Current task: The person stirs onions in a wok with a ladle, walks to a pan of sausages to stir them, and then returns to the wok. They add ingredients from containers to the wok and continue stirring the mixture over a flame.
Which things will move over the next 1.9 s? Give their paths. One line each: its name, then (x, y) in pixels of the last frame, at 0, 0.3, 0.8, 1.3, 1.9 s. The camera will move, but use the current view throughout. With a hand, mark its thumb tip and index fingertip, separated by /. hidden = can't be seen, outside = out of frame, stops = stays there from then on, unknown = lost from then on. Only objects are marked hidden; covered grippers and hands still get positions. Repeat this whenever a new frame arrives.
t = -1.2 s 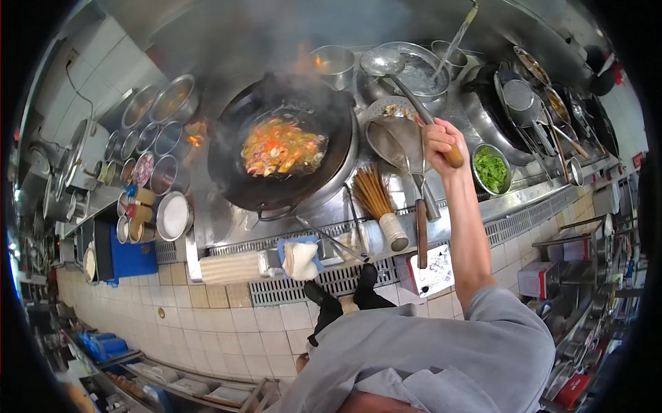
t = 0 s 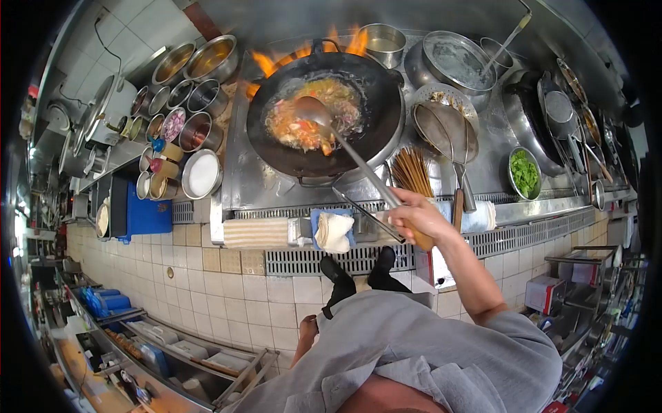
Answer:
long metal ladle with wooden handle: (362, 165) (408, 120) (476, 85) (461, 94) (385, 129)
right hand: (396, 215)/(386, 189) (437, 193)/(435, 165) (478, 104)/(481, 108) (491, 123)/(476, 116) (417, 176)/(403, 159)

